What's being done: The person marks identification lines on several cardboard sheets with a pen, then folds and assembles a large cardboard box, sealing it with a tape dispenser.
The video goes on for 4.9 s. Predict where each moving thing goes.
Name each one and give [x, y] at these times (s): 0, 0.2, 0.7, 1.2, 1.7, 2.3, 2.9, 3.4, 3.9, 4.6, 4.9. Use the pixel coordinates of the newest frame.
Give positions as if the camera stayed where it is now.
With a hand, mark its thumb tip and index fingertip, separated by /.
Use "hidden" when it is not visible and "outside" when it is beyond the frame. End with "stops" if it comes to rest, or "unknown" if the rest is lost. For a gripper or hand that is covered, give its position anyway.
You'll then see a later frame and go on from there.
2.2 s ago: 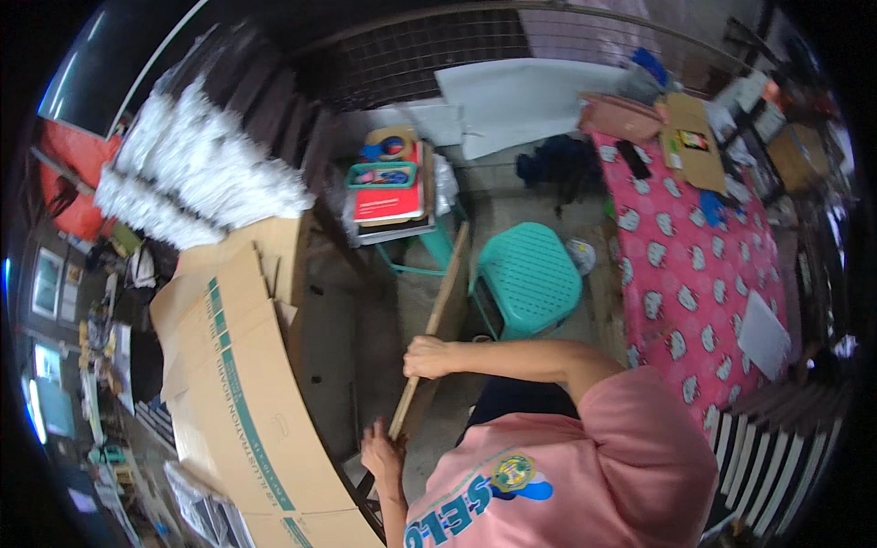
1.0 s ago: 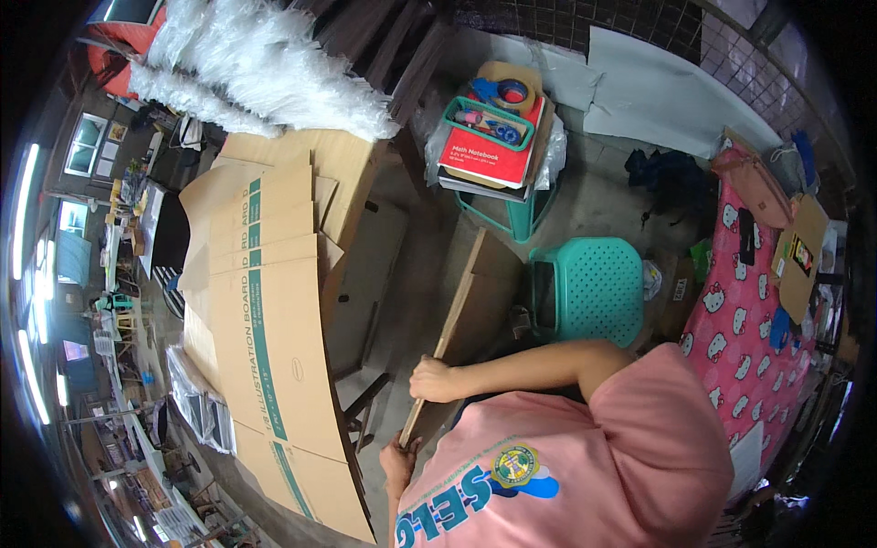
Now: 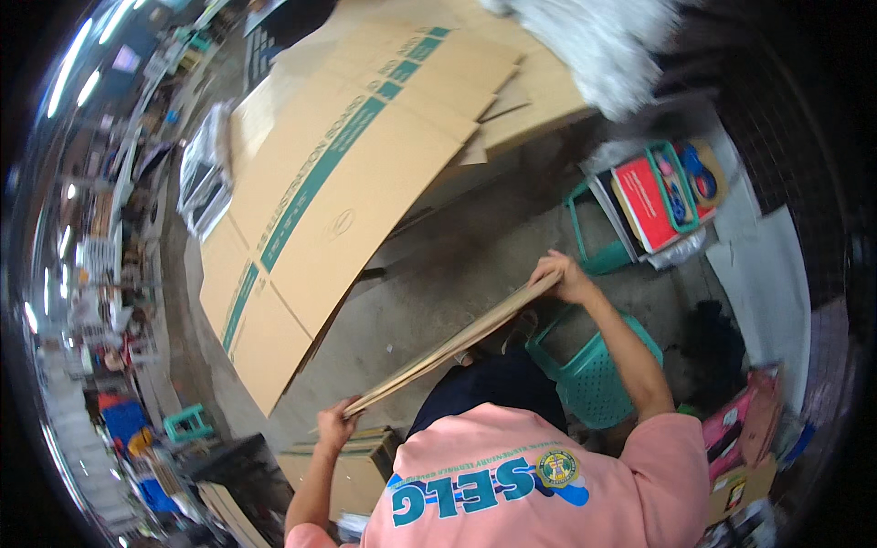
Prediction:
bundle of flattened cardboard: [459, 342] [448, 351] [423, 334] [368, 404] [330, 453] [271, 441] [188, 381] [202, 290] [243, 242] [254, 245] [213, 245]
left hand: [366, 409]/[361, 395] [345, 431]/[341, 420] [325, 420]/[312, 417] [261, 485]/[243, 489] [232, 537]/outside [181, 513]/[163, 515] [147, 440]/[139, 437] [164, 323]/[161, 321] [202, 265]/[200, 258] [203, 255]/[213, 251] [190, 296]/[181, 285]
right hand: [540, 297]/[536, 278] [463, 343]/[450, 338] [460, 274]/[454, 250] [430, 349]/[417, 323] [336, 417]/[329, 403] [261, 445]/[258, 422] [163, 347]/[161, 328] [209, 368]/[211, 350] [201, 366]/[207, 347] [234, 392]/[243, 375] [274, 439]/[283, 421]

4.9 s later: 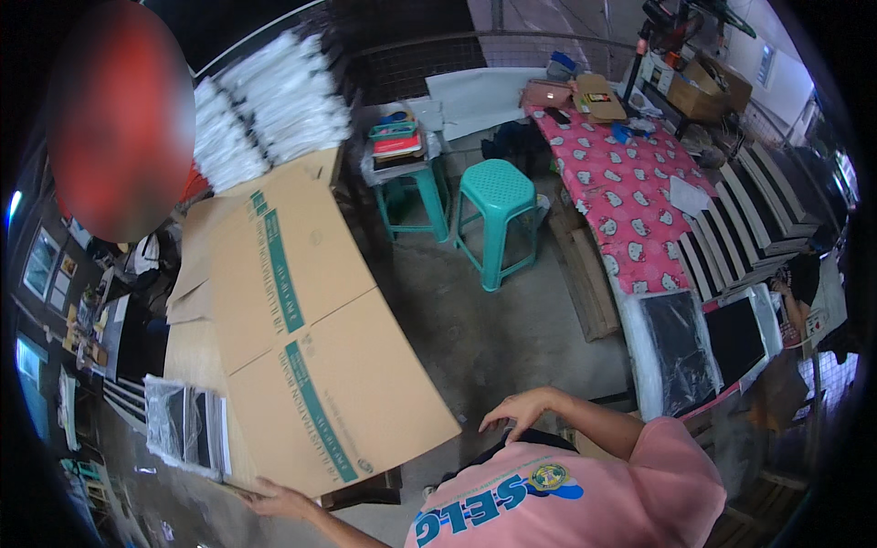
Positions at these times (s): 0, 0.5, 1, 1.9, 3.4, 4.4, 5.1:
bundle of flattened cardboard: [247, 492] hidden hidden hidden [187, 279] stops
teal plastic stool: [496, 203] [496, 203] [495, 192] [468, 213] [403, 524] [327, 399] [327, 399]
large cardboard box with green stripe: [315, 336] [315, 336] [315, 336] [315, 336] [315, 336] [299, 325] [275, 294]
left hand: [258, 478]/[241, 496] [485, 227]/[482, 228] [465, 198]/[468, 215] [443, 250]/[454, 255] [446, 490]/[451, 517] [422, 441]/[416, 478] [350, 294]/[317, 284]
right hand: [508, 446]/[481, 430] [552, 313]/[540, 297] [558, 202]/[572, 184] [539, 197]/[529, 174] [458, 289]/[439, 286] [335, 222]/[345, 209] [302, 192]/[298, 201]

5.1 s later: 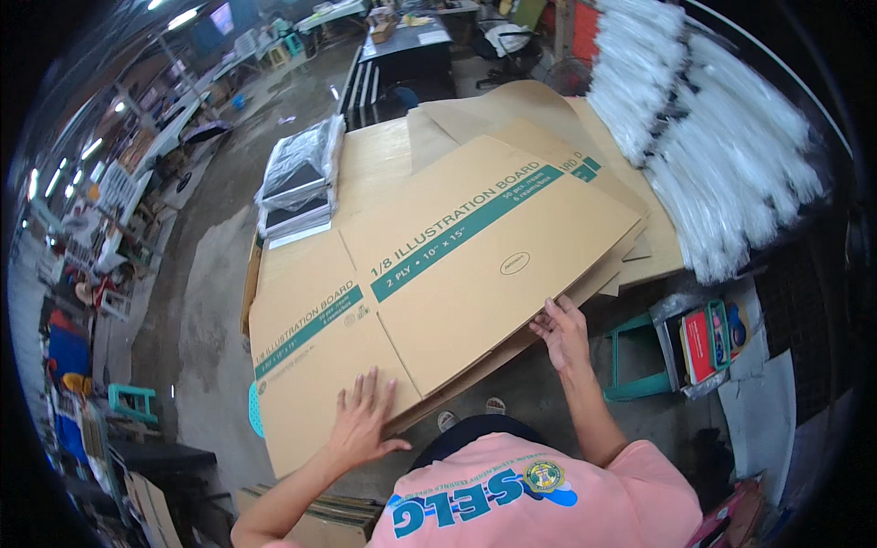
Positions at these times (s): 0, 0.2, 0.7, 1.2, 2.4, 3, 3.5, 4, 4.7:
large cardboard box with green stripe: [418, 288] [402, 278] [409, 286] [390, 184] [416, 160] [459, 164] [482, 155] [462, 180] [431, 180]
left hand: [382, 420]/[387, 381] [346, 398]/[357, 361] [421, 402]/[421, 362] [311, 257]/[316, 234] [296, 34]/[285, 49] [432, 86]/[420, 43] [433, 10]/outside [470, 74]/[447, 50] outside
right hand: [547, 304]/[541, 293] [539, 285]/[545, 262] [559, 282]/[558, 256] [402, 205]/[390, 139] outside [535, 264]/[495, 218] [565, 267]/[518, 233] [611, 268]/[563, 244] [522, 175]/[508, 125]

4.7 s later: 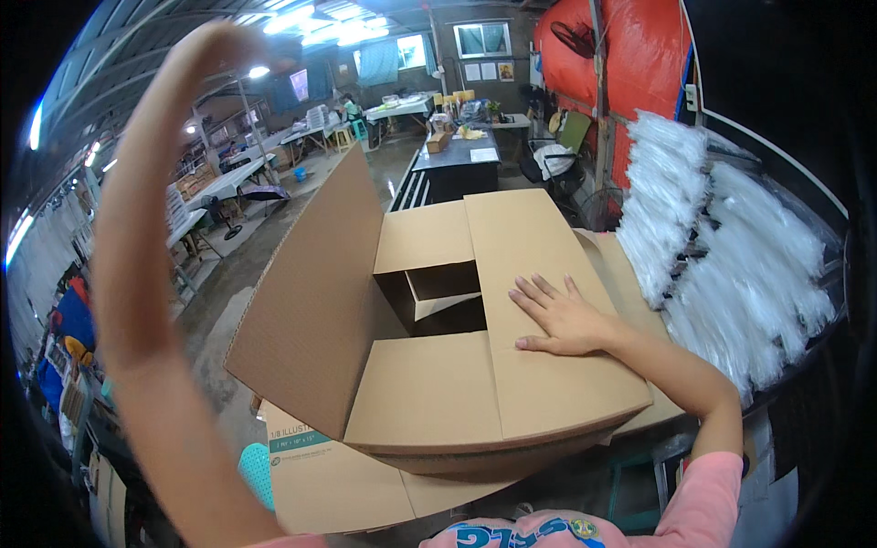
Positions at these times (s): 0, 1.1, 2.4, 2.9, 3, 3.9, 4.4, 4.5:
large cardboard box with green stripe: [452, 322] [479, 340] [477, 351] [460, 330] [461, 329] [433, 350] [483, 341] [466, 341]
blue tape dispenser: [740, 459] [740, 459] [740, 459] [740, 459] [740, 459] [768, 455] [732, 392] [614, 315]
left hand: [270, 73]/[278, 56] [455, 312]/[445, 265] [391, 239]/[381, 218] [388, 228]/[384, 218] [389, 232]/[384, 223] [384, 234]/[376, 230] [430, 246]/[415, 225] [427, 249]/[411, 228]
right hand: [519, 346]/[519, 291] [579, 318]/[560, 274] [541, 431]/[549, 394] [710, 489]/[716, 488] [726, 482]/[733, 482] [765, 468]/[765, 473] [712, 406]/[748, 358] [615, 354]/[658, 266]

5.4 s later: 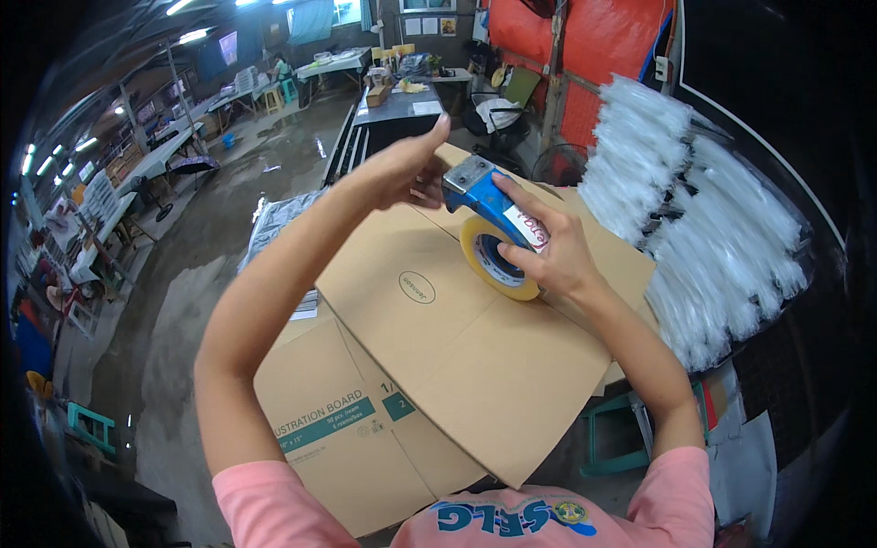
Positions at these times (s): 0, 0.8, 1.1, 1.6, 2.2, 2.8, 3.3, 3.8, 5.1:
large cardboard box with green stripe: [473, 315] [473, 315] [473, 315] [473, 315] [461, 310] [462, 305] [486, 293] [474, 297] [582, 305]
blue tape dispenser: [496, 230] [494, 228] [493, 221] [484, 218] [470, 225] [496, 215] [689, 373] [621, 387] [635, 307]
left hand: [447, 117]/[448, 177] [462, 173]/[471, 179] [446, 156]/[446, 160] [356, 150]/[357, 137] [361, 178]/[352, 178] [379, 161]/[364, 184] [384, 158]/[382, 180] [383, 165]/[370, 150] [532, 376]/[466, 340]
right hand: [512, 251]/[502, 179] [509, 249]/[496, 180] [504, 235]/[494, 172] [462, 209]/[464, 184] [450, 213]/[451, 193] [489, 207]/[485, 170] [698, 416]/[695, 355] [619, 416]/[630, 373] [643, 307]/[646, 289]

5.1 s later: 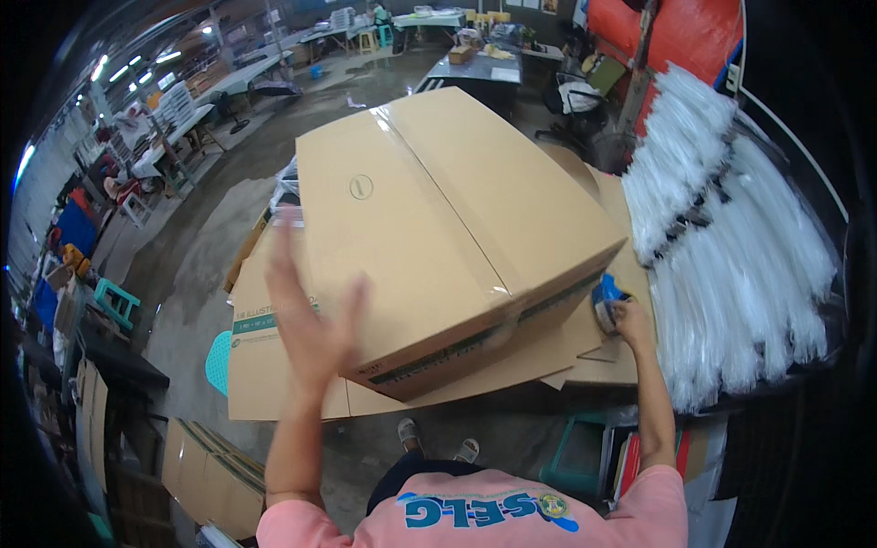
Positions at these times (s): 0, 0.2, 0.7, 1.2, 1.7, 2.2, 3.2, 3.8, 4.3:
large cardboard box with green stripe: [445, 233] [395, 234] [387, 240] [395, 226] [142, 206] [100, 385] [131, 467] [138, 468] [135, 453]
blue tape dispenser: [608, 303] [576, 297] stops
left hand: [367, 285]/[302, 224] [308, 263]/[290, 236] [354, 261]/[303, 238] [329, 218]/[296, 213] unknown
right hand: [619, 305]/[626, 286] [549, 312]/[539, 234] [368, 149]/[371, 126] [443, 114]/[449, 102] [293, 168]/[293, 167] [127, 318]/[132, 328] [161, 390]/[171, 383] [178, 429]/[193, 420] [243, 450]/[259, 441]

